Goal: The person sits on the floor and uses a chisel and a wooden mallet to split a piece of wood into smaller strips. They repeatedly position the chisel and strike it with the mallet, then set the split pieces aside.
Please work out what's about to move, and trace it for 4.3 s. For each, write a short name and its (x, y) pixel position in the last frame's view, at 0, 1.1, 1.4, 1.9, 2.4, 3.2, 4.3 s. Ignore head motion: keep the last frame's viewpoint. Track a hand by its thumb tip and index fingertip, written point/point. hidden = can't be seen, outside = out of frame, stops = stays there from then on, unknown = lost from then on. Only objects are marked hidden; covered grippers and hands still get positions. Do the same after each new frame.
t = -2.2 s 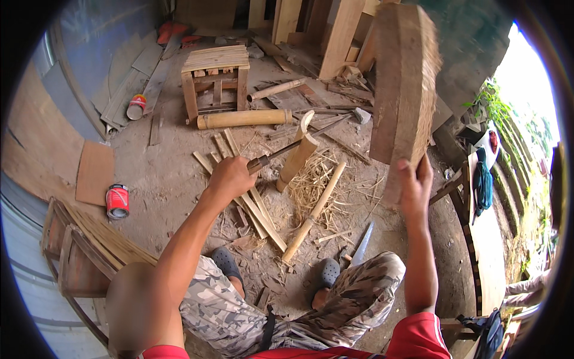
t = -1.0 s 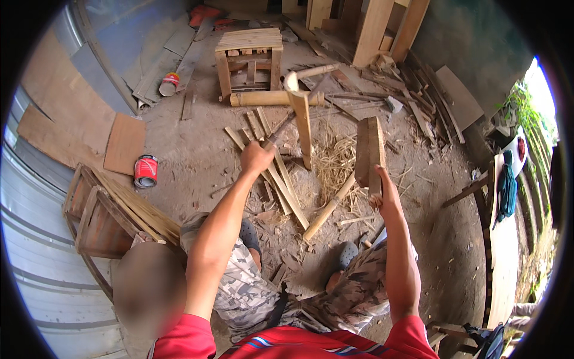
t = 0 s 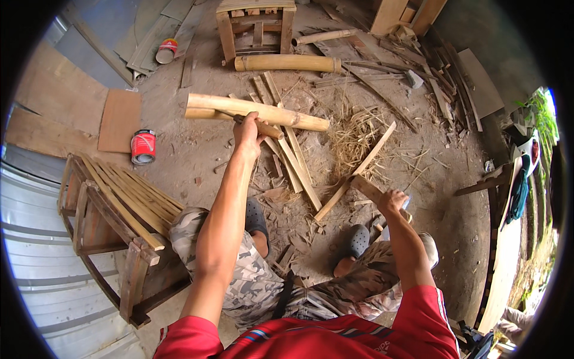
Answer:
machete with wooden handle: (240, 119) (248, 87) (239, 87) (240, 103) (256, 56) (122, 200) (124, 53)
half-round bamboo piece: (258, 112) (270, 76) (259, 79) (260, 92) (284, 46) (138, 134) (134, 45)
bunch of split bamboo strips: (289, 153) (279, 145) (268, 143) (286, 148) (344, 177) (391, 158) (167, 99)
left hand: (256, 113)/(257, 117) (267, 96)/(263, 98) (265, 104)/(259, 103) (265, 111)/(265, 120) (289, 66)/(287, 78) (160, 187)/(164, 212) (145, 47)/(139, 54)
right hand: (383, 202)/(391, 191) (282, 185)/(292, 180) (270, 187)/(285, 181) (293, 192)/(307, 184) (380, 246)/(391, 223) (442, 211)/(444, 192) (287, 59)/(299, 68)

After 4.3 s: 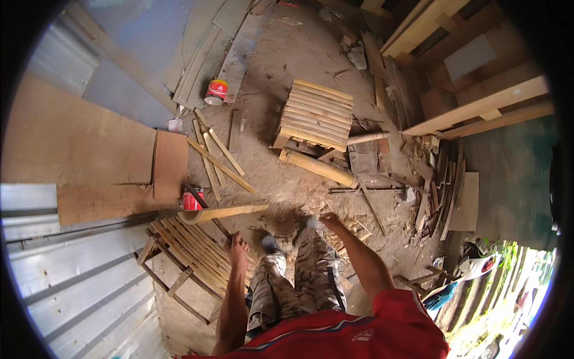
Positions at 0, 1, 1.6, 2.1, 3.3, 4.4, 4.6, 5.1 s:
machete with wooden handle: (216, 221) (227, 137) (231, 131) (237, 130) (256, 61) (300, 69) (315, 78) (281, 171)
half-round bamboo piece: (222, 213) (239, 124) (240, 117) (248, 120) (272, 59) (304, 73) (315, 78) (287, 173)
stool with bamboo slat top: (316, 118) (309, 128) (326, 95) (363, 102) (382, 87) stops
left hand: (238, 232)/(237, 241) (244, 145)/(249, 153) (247, 139)/(250, 145) (254, 138)/(257, 145) (276, 75)/(272, 80) (313, 79)/(324, 92) (326, 92)/(333, 108) (308, 186)/(317, 184)
right hand: (316, 218)/(321, 217) (335, 127)/(335, 131) (361, 94)/(351, 87) (376, 120)/(385, 119) (339, 118)/(341, 120) (323, 83)/(318, 96) (322, 96)/(324, 107) (308, 193)/(313, 194)

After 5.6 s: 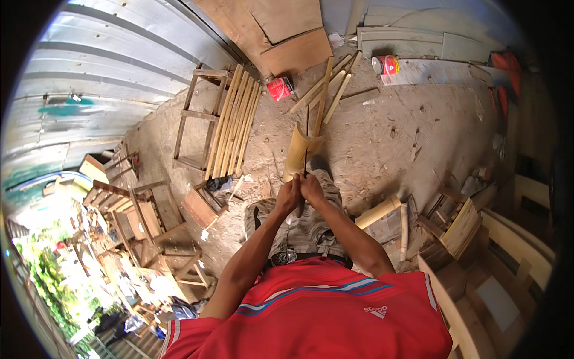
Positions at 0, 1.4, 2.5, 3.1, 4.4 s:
machete with wooden handle: (306, 157) (274, 252) (365, 272) (388, 274) (428, 150)
half-round bamboo piece: (300, 153) (271, 234) (370, 252) (390, 251) (421, 133)
small stool with plywood top: (203, 206) (202, 206) (326, 190) (350, 178) (351, 184)
left hand: (297, 176)/(301, 188) (212, 213)/(211, 206) (330, 202)/(327, 193) (341, 183)/(345, 172) (342, 174)/(349, 171)
right hand: (298, 172)/(301, 180) (264, 251)/(263, 249) (357, 268)/(354, 263) (378, 269)/(374, 265) (417, 150)/(414, 149)

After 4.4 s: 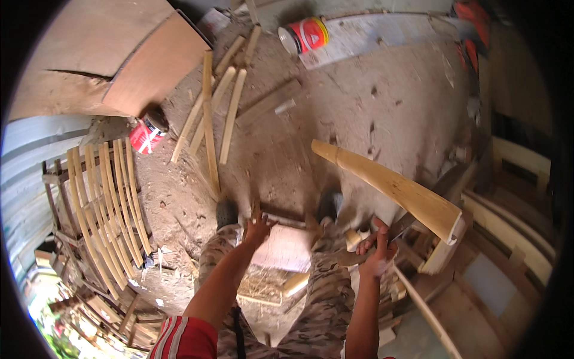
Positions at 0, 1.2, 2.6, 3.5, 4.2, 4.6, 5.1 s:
machete with wooden handle: (404, 224) (287, 266) outside (162, 336) (148, 317) stops
half-round bamboo piece: (390, 184) (289, 262) (224, 357) (178, 333) (174, 305) stops
hand saw: (212, 306) (212, 306) (212, 306) (212, 306) (218, 304) (214, 311) (244, 328)
left hand: (267, 231)/(277, 221) (245, 285)/(247, 269) (166, 301)/(164, 296) (166, 334)/(173, 335) (149, 320)/(154, 322) stops
right hand: (381, 229)/(374, 221) (276, 316)/(270, 301) outside/(215, 358) (176, 349)/(176, 343) (209, 295)/(207, 296) (210, 307)/(208, 307) (236, 332)/(241, 331)

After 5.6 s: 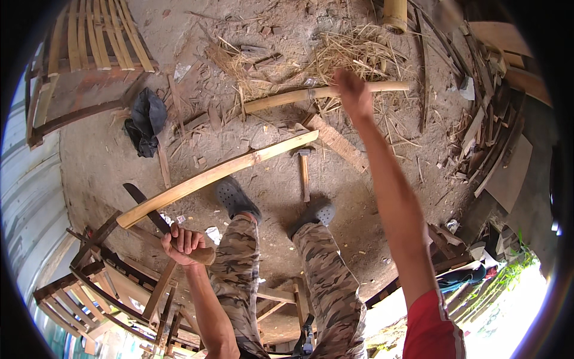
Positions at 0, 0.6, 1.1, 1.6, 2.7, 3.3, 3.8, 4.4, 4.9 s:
half-round bamboo piece: (218, 172) (222, 169) (219, 166) (217, 168) (178, 184) hidden hidden hidden hidden
long bamboo strip: (325, 92) (325, 92) (325, 92) (326, 94) (315, 168) (395, 106) hidden hidden hidden
claw hammer with wooden handle: (304, 172) (307, 169) (301, 161) (326, 121) (305, 161) (525, 102) hidden hidden hidden
left hand: (167, 229)/(174, 233) (164, 229)/(172, 234) (161, 225)/(170, 229) (162, 223)/(171, 225) (174, 234)/(172, 229) (33, 227)/(38, 239) unknown
right hand: (339, 77)/(342, 82) (305, 171)/(314, 166) (290, 165)/(297, 169) (325, 131)/(333, 136) (316, 171)/(319, 151) (440, 157)/(452, 116) unknown

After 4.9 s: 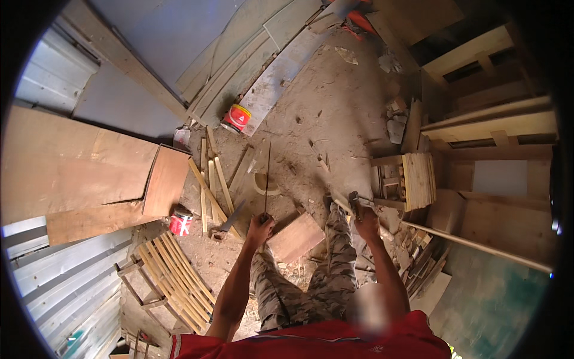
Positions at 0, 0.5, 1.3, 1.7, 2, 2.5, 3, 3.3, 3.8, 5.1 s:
machete with wooden handle: (266, 193) (263, 152) (263, 143) (273, 137) (286, 133) (268, 136) (262, 132) (282, 133) (296, 131) (288, 126)
half-round bamboo piece: (263, 175) (262, 149) (268, 132) (282, 131) (294, 132) (274, 132) (268, 127) (291, 128) (305, 128) (297, 124)
long bamboo strip: (359, 214) (336, 176) (329, 160) (322, 162) stops
claw hammer with wooden handle: (358, 208) (328, 167) (321, 159) (333, 142) (334, 141) (322, 158) (308, 134) (321, 131) stops
left hand: (272, 219)/(272, 223) (273, 184)/(274, 183) (269, 155)/(266, 158) (276, 150)/(268, 148) (282, 145)/(268, 144) (264, 151)/(251, 156) (261, 147)/(250, 151) (279, 144)/(267, 143) (291, 143)/(278, 142) (285, 139)/(273, 140)
right hand: (355, 219)/(359, 210) (332, 175)/(334, 173) (319, 161)/(322, 157) (328, 149)/(337, 149) (331, 145)/(330, 144) (324, 162)/(325, 159) (312, 145)/(313, 142) (324, 142)/(326, 135) (328, 147)/(332, 138) (326, 141)/(330, 133)

